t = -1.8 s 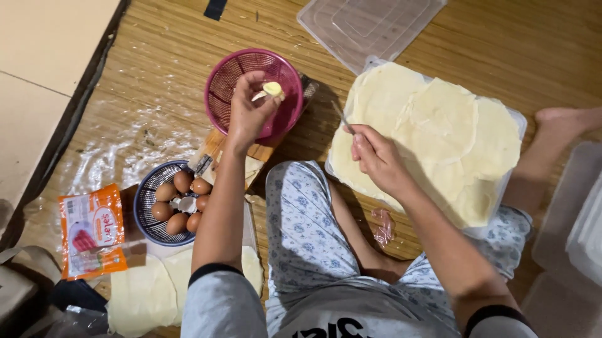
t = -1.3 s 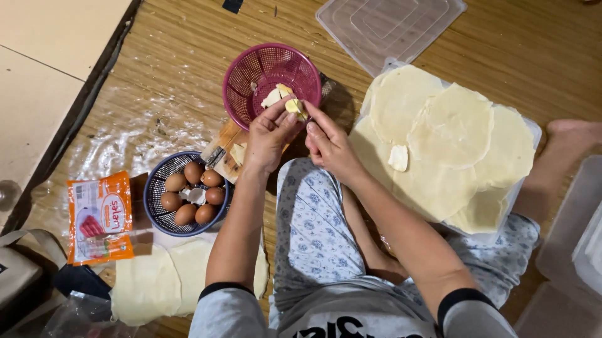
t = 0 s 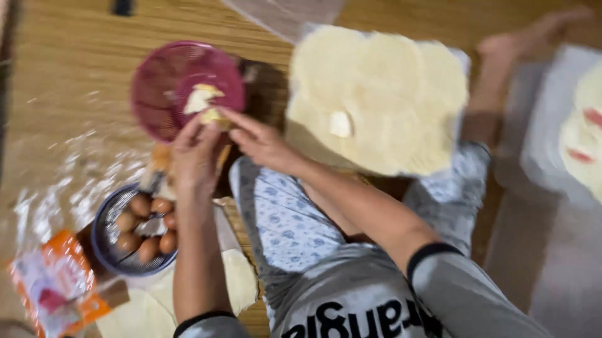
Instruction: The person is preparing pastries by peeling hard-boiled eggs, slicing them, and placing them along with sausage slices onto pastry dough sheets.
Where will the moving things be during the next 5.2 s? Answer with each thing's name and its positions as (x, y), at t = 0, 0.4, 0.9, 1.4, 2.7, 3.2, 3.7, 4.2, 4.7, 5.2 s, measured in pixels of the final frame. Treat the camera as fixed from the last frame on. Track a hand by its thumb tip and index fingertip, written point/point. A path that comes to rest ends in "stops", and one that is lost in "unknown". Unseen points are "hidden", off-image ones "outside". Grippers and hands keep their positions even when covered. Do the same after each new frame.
small knife with red handle: hidden (247, 127) (260, 138) hidden (366, 229) (454, 200) (457, 193) (461, 178) (460, 166) (399, 182)
boiled egg piece with yolk: (214, 117) (220, 125) (220, 129) (223, 129) (208, 135) (174, 80) stops
plastic tray covered with pastry sheets: (378, 100) (378, 100) (378, 100) (378, 100) (378, 100) (378, 100) (360, 104) (366, 110) (368, 108) (321, 120)
left hand: (216, 123)/(206, 110) (229, 124)/(226, 112) (232, 129)/(230, 117) (243, 133)/(246, 127) (203, 156)/(210, 147) (190, 92)/(164, 77) (268, 140)/(269, 144) (264, 137)/(262, 141) (269, 139)/(267, 137) (204, 217)/(198, 203)
right hand: (233, 131)/(221, 106) (255, 135)/(243, 108) (264, 145)/(256, 109) (285, 157)/(274, 121) (348, 199)/(344, 194) (446, 190)/(450, 184) (441, 180)/(444, 176) (453, 163)/(453, 166) (448, 158)/(449, 161) (436, 166)/(441, 173)

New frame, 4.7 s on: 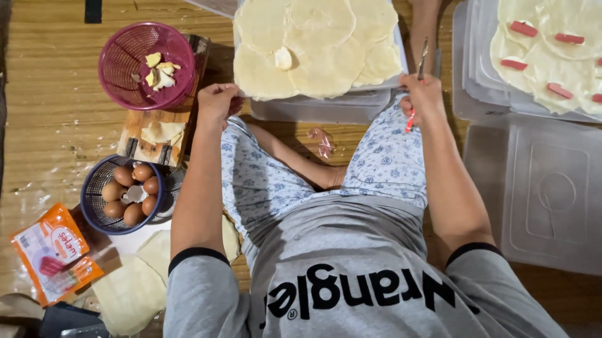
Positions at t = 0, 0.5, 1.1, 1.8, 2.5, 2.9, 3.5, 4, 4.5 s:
small knife with red handle: (418, 84) (358, 103) (270, 130) (272, 131) (271, 139) (267, 143) (114, 157) (90, 189) (101, 192)
plastic tray covered with pastry sheets: (318, 36) (274, 49) stops
blue plastic basket of eggs: (123, 194) (123, 194) (123, 194) (123, 194) (123, 194) (123, 194) (123, 194) (123, 194) (138, 201)
whole hard-boiled egg: (123, 176) (123, 176) (123, 176) (126, 169) (131, 160) (145, 160) (145, 174) (122, 205) (114, 237)
left hand: (236, 89)/(235, 89) (178, 159)/(171, 147) (93, 200)/(89, 198) (98, 177)/(95, 186) (117, 156)/(85, 150) (133, 151)/(105, 151) (116, 186)/(90, 177) (111, 213)/(73, 219) (97, 235)/(68, 249)
right hand: (405, 78)/(407, 82) (404, 100)/(409, 105) (263, 139)/(257, 133) (264, 140)/(260, 136) (261, 145)/(255, 144) (255, 147)/(249, 146) (110, 175)/(103, 167) (93, 201)/(109, 206) (168, 215)/(161, 218)

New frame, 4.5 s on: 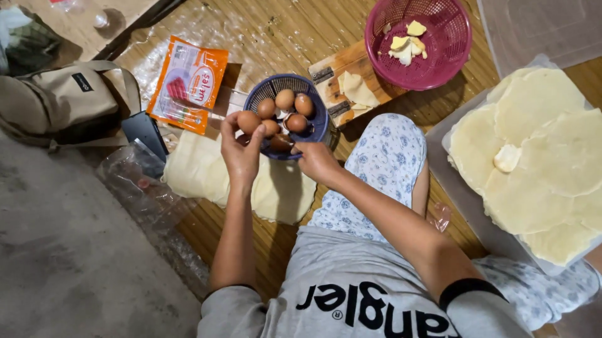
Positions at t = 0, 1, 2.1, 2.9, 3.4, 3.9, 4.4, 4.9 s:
small knife with red handle: (309, 108) (306, 120) (314, 119) (318, 116) (323, 121) (319, 120) stops
whole hard-boiled egg: (248, 122) (300, 131) (304, 128) (296, 127) (301, 125) (300, 127) (294, 122) (296, 125)
left hand: (264, 126)/(238, 111) (312, 145)/(297, 117) (314, 140)/(302, 111) (305, 134)/(292, 113) (309, 136)/(300, 110) (311, 140)/(301, 110) (296, 129)/(290, 110) (295, 130)/(291, 109)
right hand: (301, 158)/(294, 153) (308, 127)/(301, 126) (309, 127)/(303, 125) (313, 123)/(308, 121) (310, 122)/(306, 116) (315, 130)/(307, 124) (303, 120)/(300, 113) (309, 120)/(303, 113)

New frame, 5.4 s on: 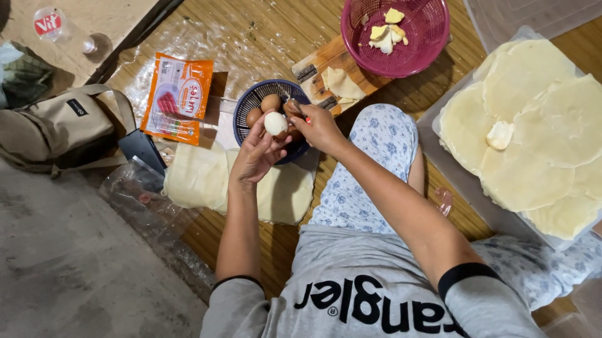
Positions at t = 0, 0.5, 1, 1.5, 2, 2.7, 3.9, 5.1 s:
small knife with red handle: (305, 116) (300, 120) (293, 116) (297, 120) (287, 120) (284, 121) (288, 124) (303, 117)
whole hard-boiled egg: (276, 124) (278, 126) (278, 130) (267, 127) (274, 130) (272, 132) (264, 129) (266, 127)
left hand: (272, 134)/(269, 111) (290, 137)/(278, 118) (285, 142)/(278, 121) (282, 136)/(262, 114) (289, 139)/(273, 115) (281, 142)/(267, 121) (279, 138)/(262, 113) (279, 135)/(262, 114)
right hand: (296, 117)/(291, 109) (284, 123)/(281, 111) (288, 120)/(280, 111) (285, 120)/(281, 120) (281, 125)/(284, 127) (278, 125)/(277, 124) (268, 131)/(272, 116) (286, 121)/(286, 115)

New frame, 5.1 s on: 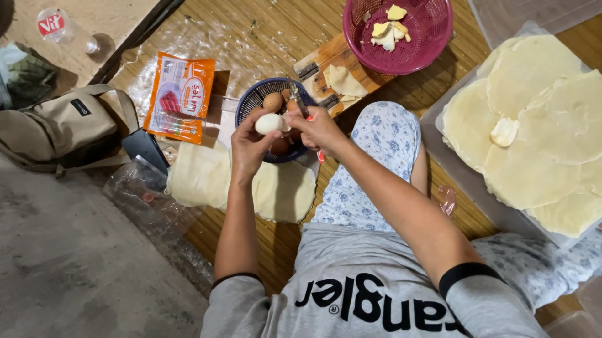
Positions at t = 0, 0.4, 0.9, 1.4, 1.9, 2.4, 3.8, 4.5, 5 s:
small knife with red handle: (307, 115) (299, 116) (279, 128) (300, 120) (404, 184) (549, 274) (532, 245) (540, 238) (527, 235)
white boiled egg wedge: (504, 131) (504, 131) (504, 131) (504, 131) (504, 131) hidden (476, 76) (417, 66) (417, 66)
whole hard-boiled egg: (270, 125) (250, 125) (263, 126) (249, 132) (362, 111) (538, 174) (519, 230) (547, 216) (519, 190)
left hand: (283, 133)/(266, 111) (226, 117)/(257, 115) (239, 116)/(268, 115) (227, 122)/(261, 121) (350, 99)/(377, 98) (538, 176)/(546, 159) (454, 68)/(454, 69) (542, 237)/(564, 206) (534, 202)/(531, 178)
right hand: (290, 119)/(290, 114) (284, 127)/(290, 106) (269, 129)/(277, 127) (290, 131)/(304, 137) (445, 171)/(442, 149) (559, 260)/(569, 238) (541, 236)/(522, 212) (576, 237)/(520, 213) (546, 234)/(534, 207)

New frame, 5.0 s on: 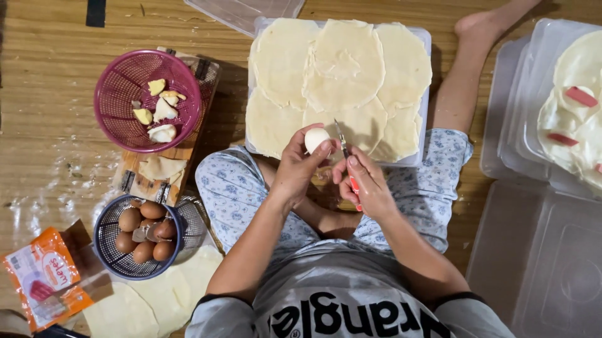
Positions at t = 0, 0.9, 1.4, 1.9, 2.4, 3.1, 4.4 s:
small knife with red handle: (349, 165) (359, 160) (342, 171) (337, 165) (337, 166) (337, 168) (341, 161)
whole hard-boiled egg: (317, 141) (326, 143) (325, 142) (326, 144) (328, 146) (327, 145) (339, 128)
left hand: (326, 143)/(320, 124) (315, 140)/(321, 124) (323, 149)/(318, 125) (326, 153)/(321, 127) (326, 154)/(321, 129) (326, 155)/(318, 125) (189, 96)/(177, 78)
right hand: (354, 156)/(339, 141) (364, 145)/(349, 132) (342, 163)/(339, 137) (339, 162)/(338, 135) (340, 163)/(340, 136) (340, 165)/(340, 137) (346, 152)/(343, 130)

